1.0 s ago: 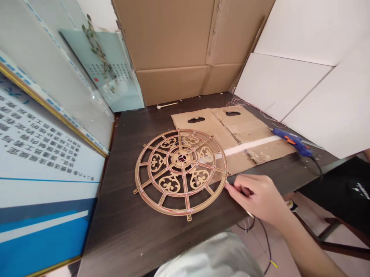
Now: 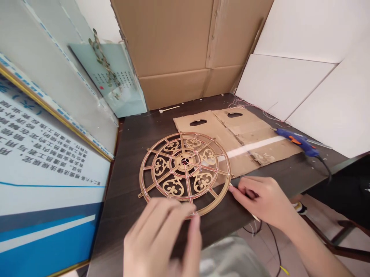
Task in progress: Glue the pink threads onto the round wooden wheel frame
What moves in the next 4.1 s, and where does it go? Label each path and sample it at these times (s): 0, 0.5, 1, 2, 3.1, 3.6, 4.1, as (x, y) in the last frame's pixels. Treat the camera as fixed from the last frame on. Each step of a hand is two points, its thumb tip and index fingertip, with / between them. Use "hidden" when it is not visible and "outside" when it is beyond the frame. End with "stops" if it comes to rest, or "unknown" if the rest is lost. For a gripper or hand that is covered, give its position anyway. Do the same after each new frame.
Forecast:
left hand: (188, 217)/(196, 219) (195, 209)/(198, 204) stops

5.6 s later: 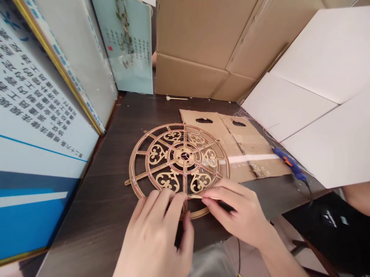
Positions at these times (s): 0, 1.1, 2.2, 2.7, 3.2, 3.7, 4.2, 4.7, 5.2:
thin wooden stick: (205, 198) (203, 198) (194, 197) (197, 198) (194, 198) (194, 198) (197, 198) (194, 198) (193, 199)
left hand: (181, 210)/(187, 211) (181, 215)/(187, 203) (181, 219)/(189, 210) (181, 219)/(188, 207) (181, 220)/(187, 206) (181, 222)/(185, 202) (180, 220)/(185, 201) (182, 219)/(186, 199) (181, 218)/(187, 202)
right hand: (206, 196)/(200, 200) (208, 197)/(202, 201) (202, 201)/(199, 207) (208, 201)/(204, 207) (205, 202)/(201, 211) (204, 202)/(200, 211) (207, 201)/(203, 210) (204, 203)/(201, 209) (203, 204)/(199, 209)

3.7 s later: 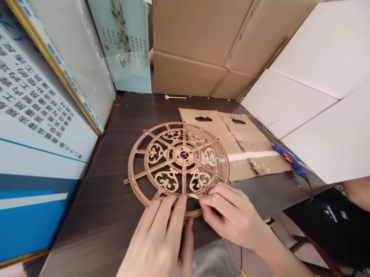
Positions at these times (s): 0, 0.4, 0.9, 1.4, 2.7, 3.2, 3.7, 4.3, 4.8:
round wooden wheel frame: (184, 155) (184, 155) (184, 155) (184, 155) (184, 155) (184, 155) (184, 155) (181, 153) (174, 152)
thin wooden stick: (195, 196) (197, 196) (195, 196) (194, 197) (253, 200) (257, 199) (250, 196) (247, 190) (244, 186)
right hand: (205, 200)/(201, 210) (207, 200)/(204, 208) (204, 202)/(201, 208) (204, 202)/(200, 208) (248, 190)/(245, 195) (248, 189)/(246, 193) (245, 190)/(244, 192) (245, 187)/(242, 188) (245, 186)/(243, 187)

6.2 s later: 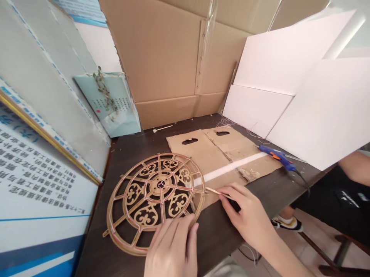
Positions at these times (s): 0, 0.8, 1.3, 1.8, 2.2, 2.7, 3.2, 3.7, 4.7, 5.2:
round wooden wheel frame: (161, 185) (169, 187) stops
thin wooden stick: (219, 193) (224, 203) stops
blue hot glue gun: (277, 158) (275, 156) (279, 157) (274, 153) (277, 150) (237, 177) (234, 183) stops
left hand: (190, 223)/(195, 220) (190, 232)/(200, 220) (189, 234)/(201, 221) (188, 239)/(204, 223) (200, 240)/(210, 222) (197, 238)/(210, 220) (193, 240)/(211, 221) (193, 243)/(211, 221) (193, 243)/(211, 221) (193, 246)/(211, 221)
right hand: (223, 193)/(217, 195) (271, 160)/(286, 163) (277, 163)/(292, 172) (268, 154)/(280, 162) (271, 155)/(282, 158) (242, 184)/(251, 179) (237, 191)/(245, 185) (238, 190)/(244, 184) stops

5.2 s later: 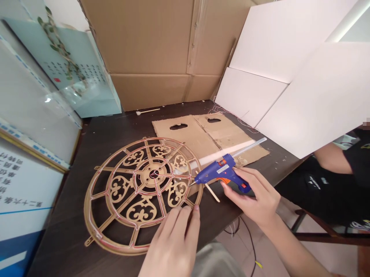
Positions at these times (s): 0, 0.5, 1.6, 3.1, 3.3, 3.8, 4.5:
blue hot glue gun: (221, 172) (221, 171) (222, 174) (223, 168) (223, 168) (221, 168) (240, 146)
right hand: (228, 179)/(232, 172) (227, 178)/(232, 172) (228, 179)/(234, 176) (223, 175)/(234, 166) (223, 177)/(232, 167) (220, 177)/(230, 167) (238, 149)/(249, 147)

